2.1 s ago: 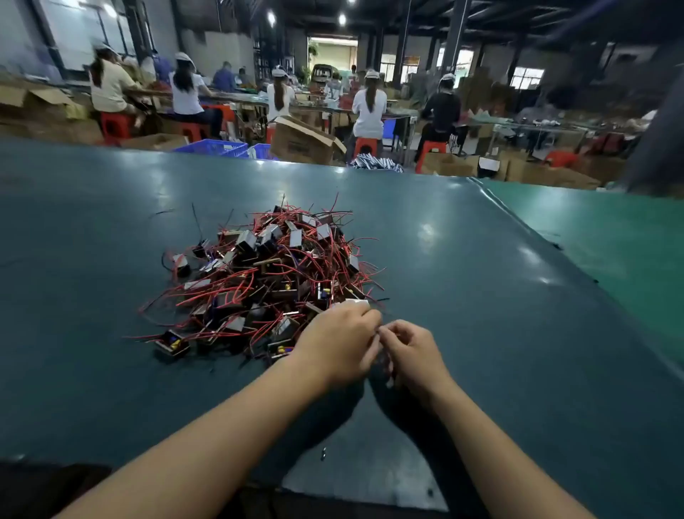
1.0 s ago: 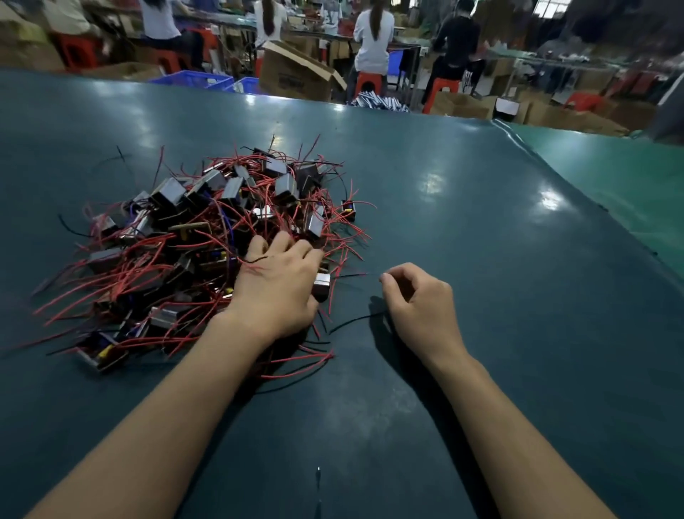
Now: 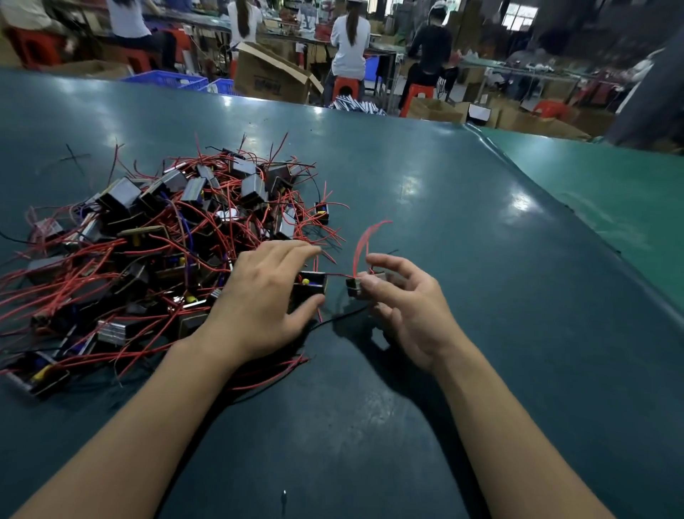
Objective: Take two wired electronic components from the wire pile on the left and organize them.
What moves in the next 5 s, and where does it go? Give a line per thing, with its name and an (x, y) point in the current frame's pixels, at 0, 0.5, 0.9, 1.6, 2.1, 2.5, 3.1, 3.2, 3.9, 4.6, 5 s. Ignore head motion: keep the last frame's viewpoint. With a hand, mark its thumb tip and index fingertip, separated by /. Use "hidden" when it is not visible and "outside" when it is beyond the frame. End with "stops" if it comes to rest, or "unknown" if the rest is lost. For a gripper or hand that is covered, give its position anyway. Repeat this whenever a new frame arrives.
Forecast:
black electronic module with red and black wires: (360, 287) (379, 301) (381, 304) (402, 291) (369, 330) (359, 338) (358, 343) (353, 344) (344, 346) (363, 338) (360, 334)
black electronic module with red and black wires: (309, 287) (312, 248) (328, 304) (328, 299) (347, 302) (348, 307) (349, 313) (348, 311) (343, 310) (344, 318) (341, 307)
left hand: (327, 298)/(319, 248) (321, 254)/(309, 227) (336, 312)/(333, 292) (342, 284)/(342, 279) (351, 269)/(352, 258) (360, 272)/(366, 267) (364, 284)/(357, 281) (363, 280)/(362, 273) (344, 277)/(343, 272) (353, 279)/(363, 279) (336, 264)/(339, 269)
right hand: (359, 283)/(363, 260) (377, 283)/(372, 264) (388, 281)/(389, 282) (421, 268)/(421, 248) (378, 269)/(378, 264) (375, 273)/(373, 261) (387, 280)/(386, 270) (380, 277)/(382, 273) (376, 284)/(380, 273) (372, 286)/(378, 259) (385, 276)/(382, 267)

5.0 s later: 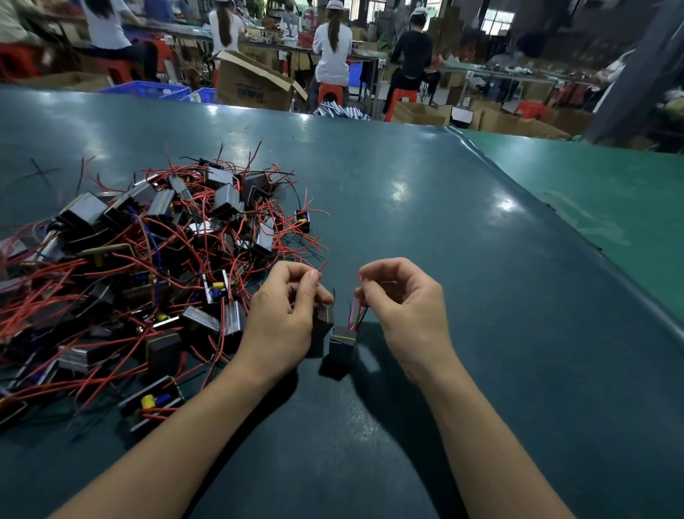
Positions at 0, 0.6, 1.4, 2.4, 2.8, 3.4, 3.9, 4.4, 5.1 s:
black electronic module with red and black wires: (342, 346) (344, 350) (344, 350) (340, 346) (342, 349) (343, 350) (345, 364) (328, 347) (338, 348)
black electronic module with red and black wires: (322, 318) (326, 327) (329, 336) hidden hidden hidden hidden hidden (316, 344)
left hand: (315, 273)/(318, 278) (328, 286)/(342, 272) (338, 293)/(343, 294) (348, 294)/(354, 288) (344, 291)/(352, 285) (342, 282)/(340, 287) (350, 291)/(355, 295) (331, 276)/(335, 278) (345, 288)/(351, 286)
right hand: (366, 284)/(361, 275) (349, 290)/(350, 280) (349, 290)/(357, 286) (351, 289)/(355, 266) (347, 293)/(349, 288) (367, 300)/(350, 270) (357, 281)/(356, 264) (359, 287)/(358, 275) (344, 297)/(343, 280)

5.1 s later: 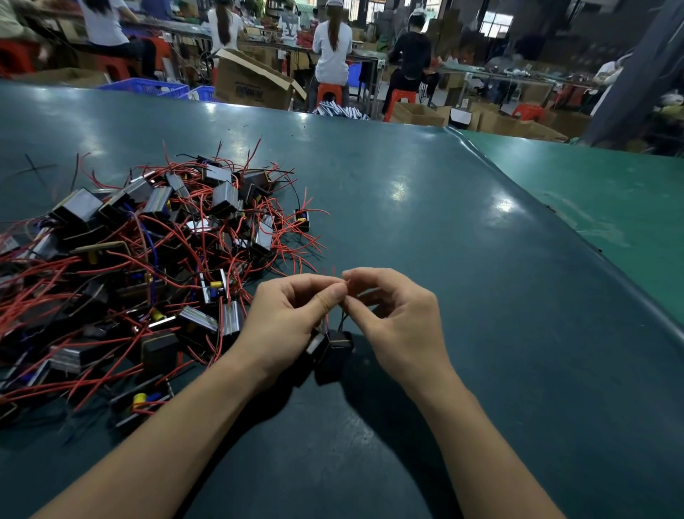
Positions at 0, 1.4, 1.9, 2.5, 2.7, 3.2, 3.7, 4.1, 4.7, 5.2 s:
black electronic module with red and black wires: (338, 349) (336, 345) (337, 358) (334, 363) (332, 357) (326, 357) (327, 356) (328, 355) (324, 354) (321, 359)
right hand: (344, 297)/(343, 279) (345, 293)/(343, 291) (347, 286)/(347, 285) (353, 280)/(354, 285) (357, 285)/(360, 288) (358, 281)/(355, 287) (356, 281)/(356, 282) (352, 281)/(359, 279) (350, 291)/(353, 297) (358, 289)/(352, 285)

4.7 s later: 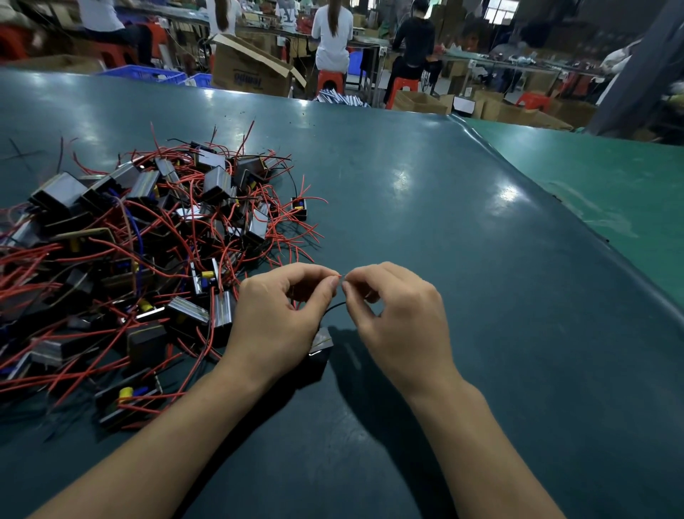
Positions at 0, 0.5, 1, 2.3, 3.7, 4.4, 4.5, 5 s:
left hand: (334, 278)/(340, 279) (340, 287)/(347, 286) (342, 289)/(348, 287) (333, 278)/(340, 277) (330, 280)/(336, 280) (338, 287)/(344, 287) stops
right hand: (347, 280)/(350, 287) (355, 278)/(349, 274) (351, 272)/(356, 302) (346, 278)/(347, 283) (351, 283)/(347, 280) (363, 278)/(352, 271) (359, 277)/(353, 275) (360, 273)/(356, 274)

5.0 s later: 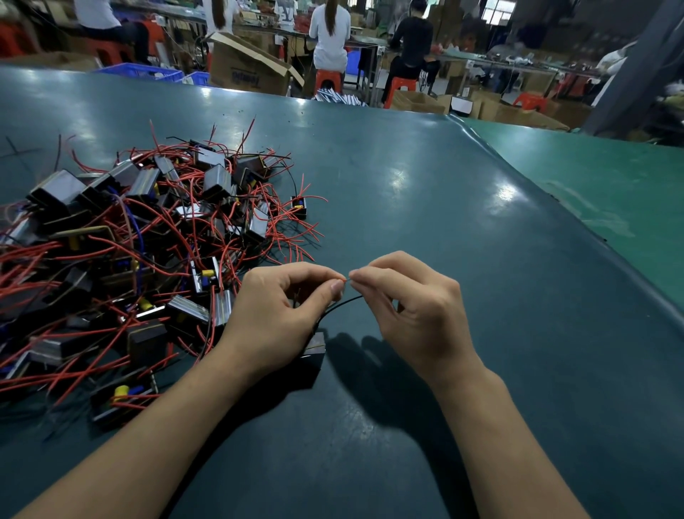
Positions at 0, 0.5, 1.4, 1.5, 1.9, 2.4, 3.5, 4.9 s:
black electronic module with red and black wires: (314, 348) (311, 351) (312, 344) (313, 345) (314, 348) (314, 353) (321, 340) (329, 342)
left hand: (337, 283)/(344, 284) (342, 284)/(349, 285) (335, 276)/(340, 272) (337, 279)/(342, 275) (339, 284)/(346, 280) (343, 291)/(353, 290) (330, 285)/(328, 271) (341, 285)/(345, 272)
right hand: (361, 272)/(356, 273) (357, 279)/(359, 289) (352, 278)/(357, 285) (358, 275)/(361, 281) (362, 283)/(361, 275) (359, 276)/(358, 277) (379, 287)/(378, 287) (358, 282)/(355, 280)

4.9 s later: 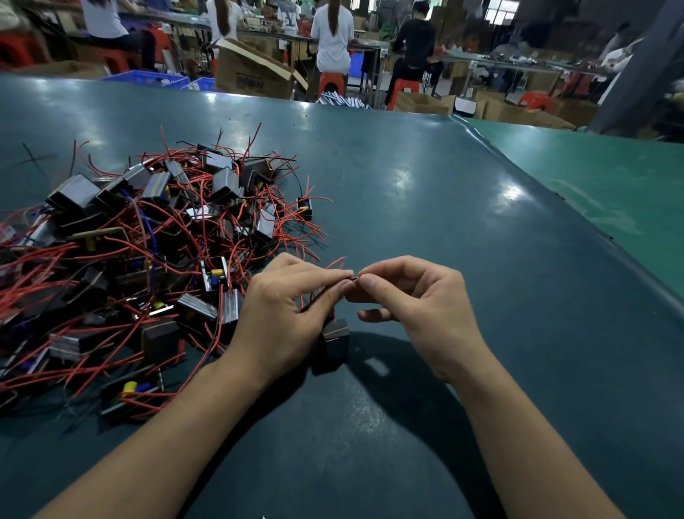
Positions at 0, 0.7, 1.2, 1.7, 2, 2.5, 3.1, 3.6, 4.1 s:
black electronic module with red and black wires: (336, 338) (332, 349) (332, 350) (331, 351) (332, 352) (337, 351) (335, 357) (344, 361) (344, 359)
left hand: (347, 283)/(351, 270) (352, 297)/(355, 289) (351, 295)/(355, 292) (347, 281)/(353, 288) (351, 290)/(362, 288) (349, 283)/(357, 297) (358, 283)/(364, 277) (342, 281)/(349, 292) (350, 281)/(358, 291)

